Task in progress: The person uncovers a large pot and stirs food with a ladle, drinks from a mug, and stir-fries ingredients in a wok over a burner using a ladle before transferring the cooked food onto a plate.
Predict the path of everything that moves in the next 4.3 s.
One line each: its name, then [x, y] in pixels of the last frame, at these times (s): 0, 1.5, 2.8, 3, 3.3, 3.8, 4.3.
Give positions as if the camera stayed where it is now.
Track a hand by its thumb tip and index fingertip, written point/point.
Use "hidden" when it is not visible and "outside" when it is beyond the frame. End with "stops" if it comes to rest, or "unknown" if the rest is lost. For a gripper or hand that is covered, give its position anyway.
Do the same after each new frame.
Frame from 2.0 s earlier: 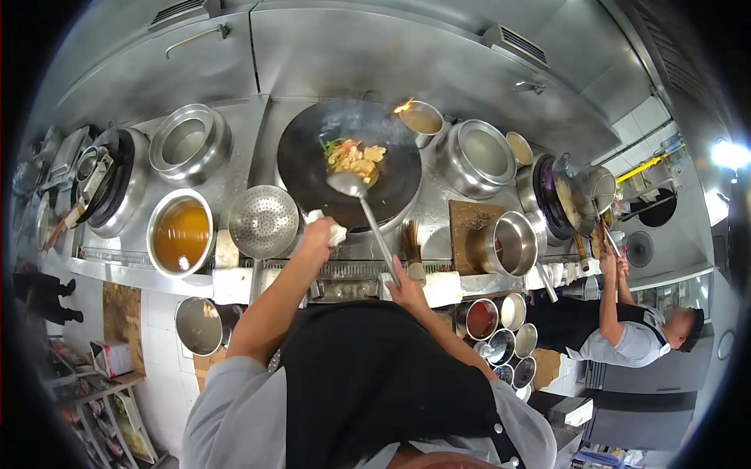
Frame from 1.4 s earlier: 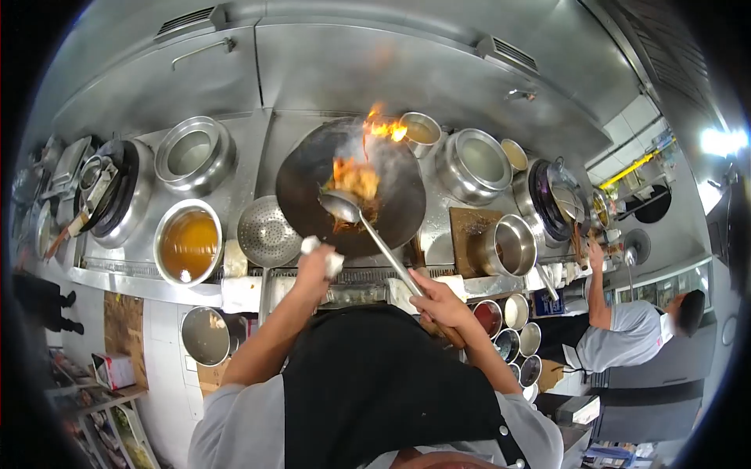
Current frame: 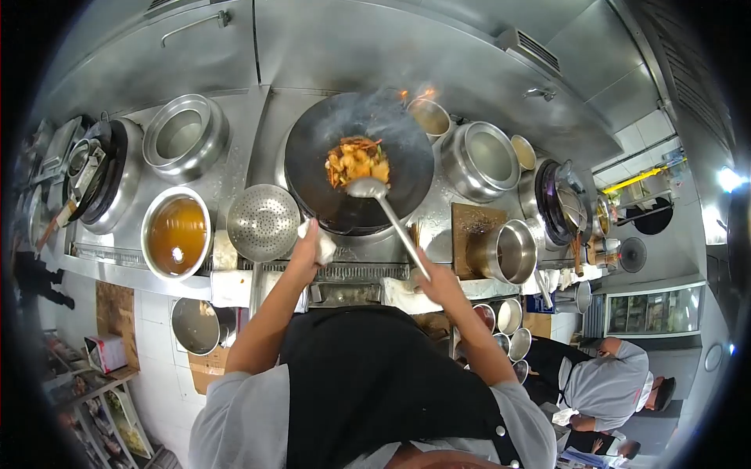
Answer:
black wok: [359, 163] [346, 192] [353, 189] [362, 171] [356, 181] [354, 174] [352, 204]
long metal ladle with wooden handle: [398, 227] [379, 260] [383, 246] [385, 248] [399, 217] [381, 262] [388, 264]
white cloth: [319, 243] [309, 276] [315, 275] [328, 235] [320, 263] [330, 235] [303, 271]
orange stir-fried food: [357, 162] [357, 167] [346, 177] [351, 185] [371, 130] [347, 184] [343, 194]
left hand: [316, 221]/[324, 229] [316, 265]/[316, 260] [324, 263]/[321, 260] [336, 227]/[333, 225] [331, 248]/[328, 242] [337, 224]/[336, 223] [313, 261]/[311, 260]
right hand: [418, 278]/[421, 247] [400, 321]/[406, 285] [408, 299]/[410, 265] [409, 290]/[407, 260] [409, 278]/[419, 249] [400, 309]/[404, 277] [398, 327]/[407, 304]

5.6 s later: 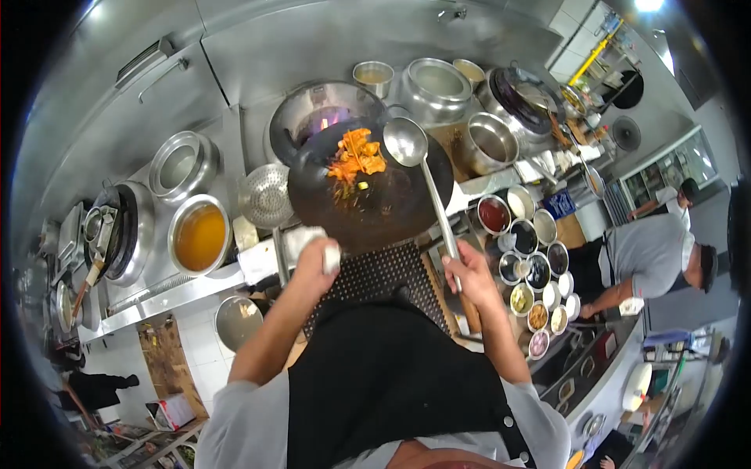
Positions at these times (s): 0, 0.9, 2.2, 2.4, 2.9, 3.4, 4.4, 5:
black wok: [370, 184] [412, 269] [352, 131] [339, 124] [328, 117] [324, 117] [351, 146] [434, 293]
long metal ladle with wooden handle: [437, 204] [450, 315] [518, 249] [506, 223] [394, 120] [370, 166] [416, 177] [440, 357]
white cloth: [325, 252] [338, 312] [322, 192] [319, 179] [317, 171] [318, 170] [316, 203] [367, 340]
orange stir-fried food: [357, 157] [401, 265] [344, 140] [332, 126] [320, 118] [317, 120] [337, 137] [417, 293]
left hand: [333, 241]/[332, 241] [348, 305]/[345, 303] [326, 176]/[326, 179] [323, 167]/[320, 169] [320, 159]/[319, 161] [321, 163]/[319, 163] [324, 193]/[321, 195] [379, 330]/[376, 328]
right hand: [445, 257]/[441, 245] [434, 370]/[454, 346] [513, 263]/[512, 256] [506, 242]/[502, 234] [398, 158]/[402, 139] [393, 189]/[389, 164] [424, 211]/[430, 187] [449, 364]/[440, 356]

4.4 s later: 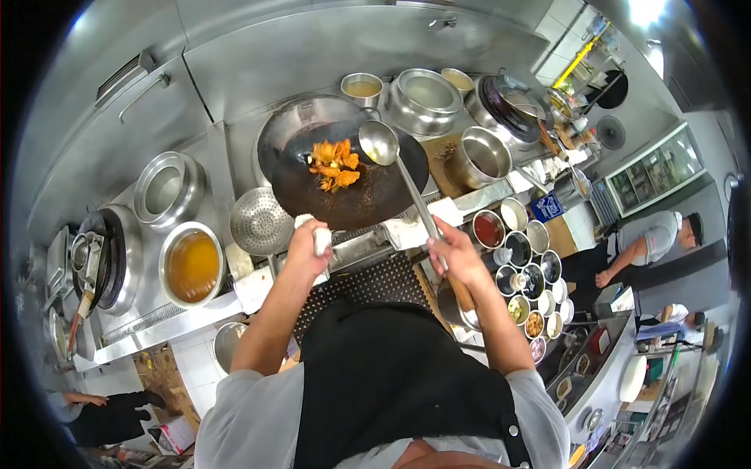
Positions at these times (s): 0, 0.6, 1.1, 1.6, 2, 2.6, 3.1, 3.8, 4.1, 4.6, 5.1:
black wok: [350, 174] [440, 319] [460, 378] [417, 418] outside outside outside outside outside outside outside
long metal ladle with wooden handle: [420, 206] [451, 381] [464, 428] outside outside outside outside outside outside outside outside
white cloth: [316, 234] [377, 369] [388, 402] [344, 425] [366, 468] outside outside outside outside outside outside
orange stir-fried food: [334, 164] [414, 308] [472, 346] [426, 404] outside outside outside outside outside stops
left hand: [324, 224]/[321, 225] [389, 359]/[385, 357] [399, 401]/[396, 397] [356, 426]/[354, 423] outside/[376, 468] outside outside outside outside outside outside
right hand: [430, 242]/[433, 215] [460, 387]/[450, 379] [454, 454]/[461, 433] outside outside outside outside outside outside outside outside

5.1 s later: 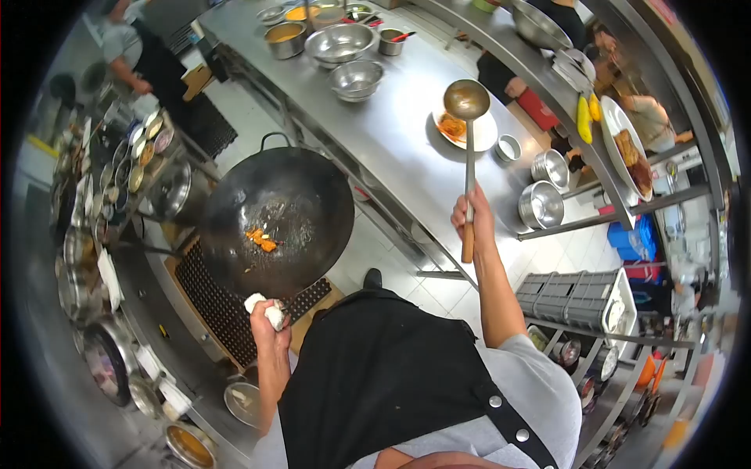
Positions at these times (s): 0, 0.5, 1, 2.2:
black wok: [277, 224] [225, 262] [205, 291] [195, 306]
long metal ladle with wooden handle: [471, 170] [288, 258] [256, 279] [238, 309]
white cloth: [268, 310] [240, 339] [217, 361] [221, 359]
left hand: [268, 297]/[267, 298] [240, 331]/[239, 330] [216, 352]/[217, 351] [219, 352]/[213, 350]
right hand: [468, 191]/[467, 174] [309, 283]/[306, 256] [286, 301]/[272, 274] [256, 322]/[252, 305]

